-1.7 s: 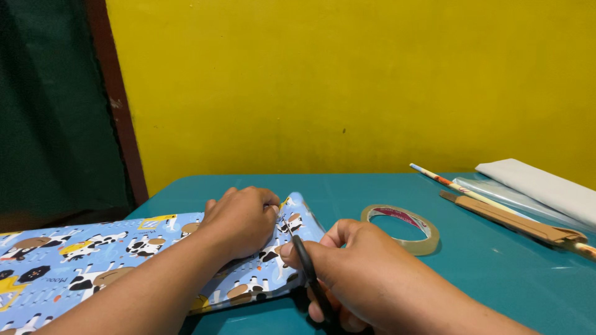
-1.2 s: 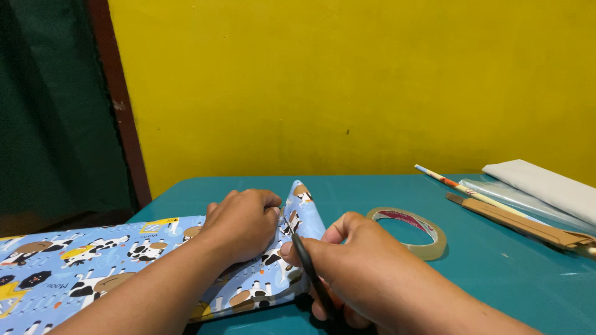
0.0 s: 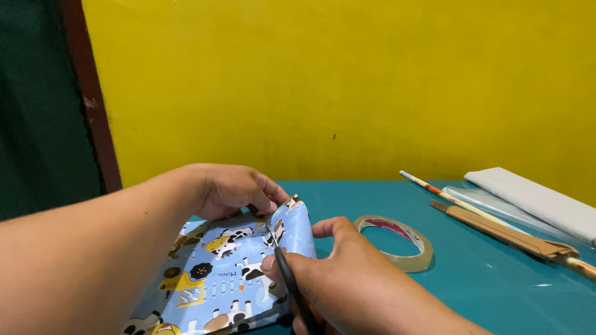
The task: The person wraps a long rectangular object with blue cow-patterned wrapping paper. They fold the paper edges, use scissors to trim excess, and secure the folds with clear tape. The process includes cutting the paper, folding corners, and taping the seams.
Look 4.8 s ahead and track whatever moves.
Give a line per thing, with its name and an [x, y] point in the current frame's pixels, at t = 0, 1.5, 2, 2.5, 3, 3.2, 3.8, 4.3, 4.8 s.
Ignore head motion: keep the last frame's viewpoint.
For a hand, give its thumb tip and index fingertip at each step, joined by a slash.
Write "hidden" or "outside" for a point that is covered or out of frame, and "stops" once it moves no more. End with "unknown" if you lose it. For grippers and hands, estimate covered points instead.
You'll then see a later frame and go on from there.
long package in blue cow-patterned paper: [191, 270] [184, 281] [180, 279] [179, 276] [182, 275] [182, 276] [183, 276] [187, 279] [167, 273]
black and orange scissors: [284, 265] [281, 257] [280, 253] [281, 250] [281, 249] [280, 247] [278, 252] [279, 258] [341, 232]
curled strip of cow-patterned paper: [296, 223] [290, 217] [284, 215] [285, 211] [287, 211] [292, 208] [299, 190] [297, 166] [288, 160]
left hand: [273, 215]/[292, 215] [286, 206]/[290, 205] [284, 205]/[288, 206] [286, 205]/[289, 202] [286, 204]/[289, 202] [286, 203]/[288, 199] [279, 196]/[280, 192] [269, 193]/[266, 188] [262, 194]/[259, 188]
right hand: [272, 265]/[306, 245] [272, 265]/[308, 240] [267, 258]/[306, 229] [266, 250]/[301, 224] [263, 249]/[299, 223] [264, 248]/[298, 221] [272, 261]/[305, 225] [277, 265]/[309, 215] [341, 242]/[335, 234]

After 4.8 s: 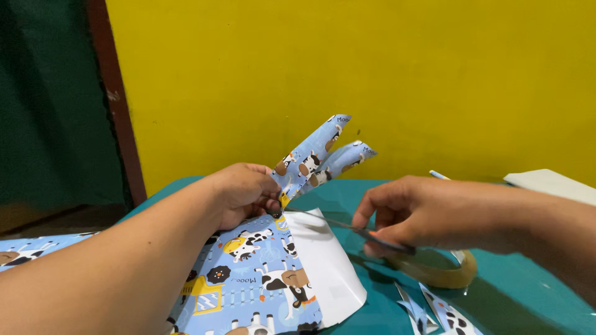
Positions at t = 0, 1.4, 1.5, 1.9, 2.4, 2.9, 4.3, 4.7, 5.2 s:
long package in blue cow-patterned paper: [200, 279] [200, 279] [200, 279] [200, 279] [200, 279] outside [153, 276] [138, 264] [141, 268]
black and orange scissors: [368, 235] [340, 220] [342, 219] [377, 229] [425, 238] hidden hidden hidden hidden
curled strip of cow-patterned paper: [319, 158] [306, 149] [308, 147] [344, 159] [392, 219] stops
left hand: [279, 191]/[277, 185] [271, 187]/[269, 183] [271, 184]/[268, 181] [297, 183]/[299, 182] [330, 177]/[319, 168] [263, 260]/[252, 249] outside outside outside
right hand: [370, 246]/[360, 236] [337, 240]/[332, 230] [340, 237]/[336, 228] [374, 248]/[371, 220] [419, 238]/[424, 234] [263, 208]/[258, 194] [300, 268]/[300, 261] [317, 276]/[308, 268] [280, 263]/[287, 262]

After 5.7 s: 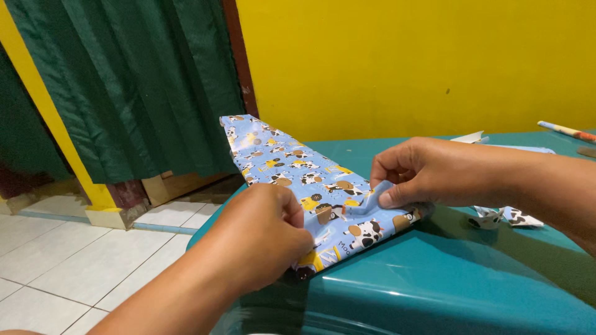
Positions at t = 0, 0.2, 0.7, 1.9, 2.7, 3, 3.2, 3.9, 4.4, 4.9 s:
left hand: [306, 247]/[293, 243] [346, 221]/[324, 223] [339, 226]/[326, 228] [322, 226]/[326, 223] [331, 216]/[326, 211] [328, 228]/[316, 215] [327, 228]/[318, 213] [305, 186]/[312, 183] [406, 300]/[360, 223] [364, 235]/[343, 235]
right hand: [378, 203]/[382, 203] [376, 205]/[385, 206] [422, 210]/[419, 204] [436, 201]/[465, 231] [362, 230]/[347, 195] [357, 214]/[347, 205] [362, 209]/[365, 211] [349, 210]/[363, 207] [364, 194]/[367, 193] [379, 202]/[399, 198]

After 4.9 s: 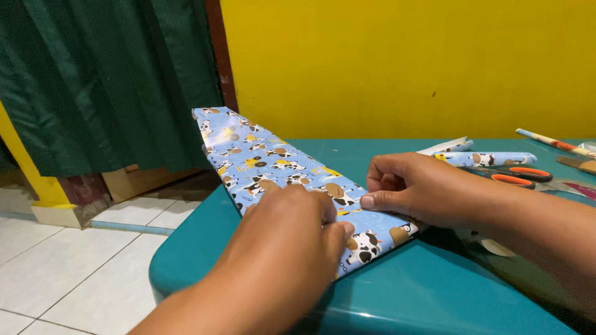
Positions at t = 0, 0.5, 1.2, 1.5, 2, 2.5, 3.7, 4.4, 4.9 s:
long package in blue cow-patterned paper: [275, 172] [264, 163] [267, 167] [267, 166] [264, 166] [262, 166] [295, 177] [294, 180] [290, 177]
roll of clear tape: [570, 191] [570, 191] [570, 191] [570, 191] [570, 191] [570, 191] [570, 191] [518, 183] [492, 180]
left hand: [340, 238]/[318, 237] [336, 226]/[304, 227] [333, 226]/[315, 218] [335, 221]/[311, 225] [323, 227]/[306, 223] [310, 224]/[309, 206] [390, 319]/[345, 232] [430, 315]/[374, 240] [419, 283]/[353, 227]
right hand: [356, 203]/[375, 199] [362, 202]/[370, 204] [363, 210]/[367, 209] [368, 194]/[362, 191] [361, 209]/[367, 214] [355, 200]/[342, 182] [381, 215]/[367, 207] [452, 177]/[453, 170] [475, 169]/[482, 174]

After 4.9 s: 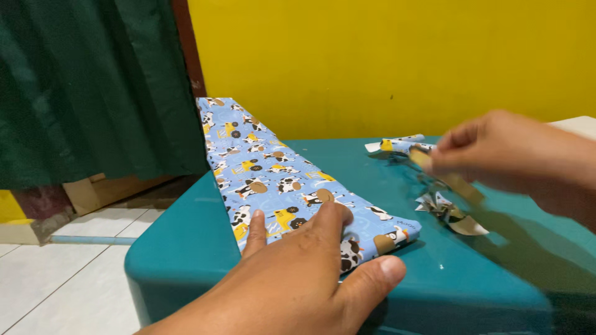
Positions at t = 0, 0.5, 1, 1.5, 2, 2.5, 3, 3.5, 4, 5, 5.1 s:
long package in blue cow-patterned paper: [270, 177] [263, 178] [262, 179] [261, 174] [260, 174] [251, 174] [257, 176] [260, 175] [261, 174] stops
roll of clear tape: [447, 175] [345, 161] [329, 164] [336, 146] [318, 161] [339, 163] [332, 169] [328, 173] [328, 178] [343, 195] [342, 196]
left hand: [386, 266]/[329, 223] [387, 249]/[345, 249] [356, 259]/[351, 264] [335, 215]/[311, 210] [355, 200]/[329, 187] [361, 215]/[305, 176] [333, 186]/[329, 213] [326, 184]/[328, 203] [318, 183]/[325, 201] [320, 185]/[330, 211] [318, 182]/[330, 209]
right hand: [437, 168]/[443, 173] [392, 136]/[374, 151] [379, 159]/[358, 173] [372, 173]/[352, 186] [351, 174]/[331, 180] [369, 141]/[350, 157] [378, 127]/[357, 137] [357, 171]/[351, 156] [368, 175]/[358, 169] [377, 188]/[358, 184] [378, 186]/[355, 187]

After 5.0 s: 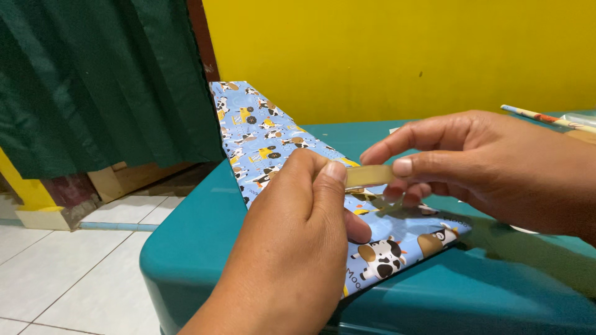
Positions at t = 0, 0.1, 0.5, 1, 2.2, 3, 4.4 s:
long package in blue cow-patterned paper: [272, 154] [273, 154] [268, 150] [272, 153] [268, 151] [262, 146] [267, 146]
roll of clear tape: [361, 176] [360, 177] [349, 176] [354, 181] [355, 182] [347, 170] [355, 172]
left hand: [335, 165]/[346, 194] [332, 162]/[346, 192] [354, 176]/[352, 185] [341, 172]/[347, 198] [344, 164]/[343, 181] [329, 159]/[342, 178] [330, 156]/[351, 182]
right hand: [398, 168]/[375, 165] [399, 166]/[372, 167] [372, 179]/[367, 180] [393, 176]/[376, 177] [383, 186]/[372, 173] [383, 172]/[372, 168] [387, 168]/[372, 167]

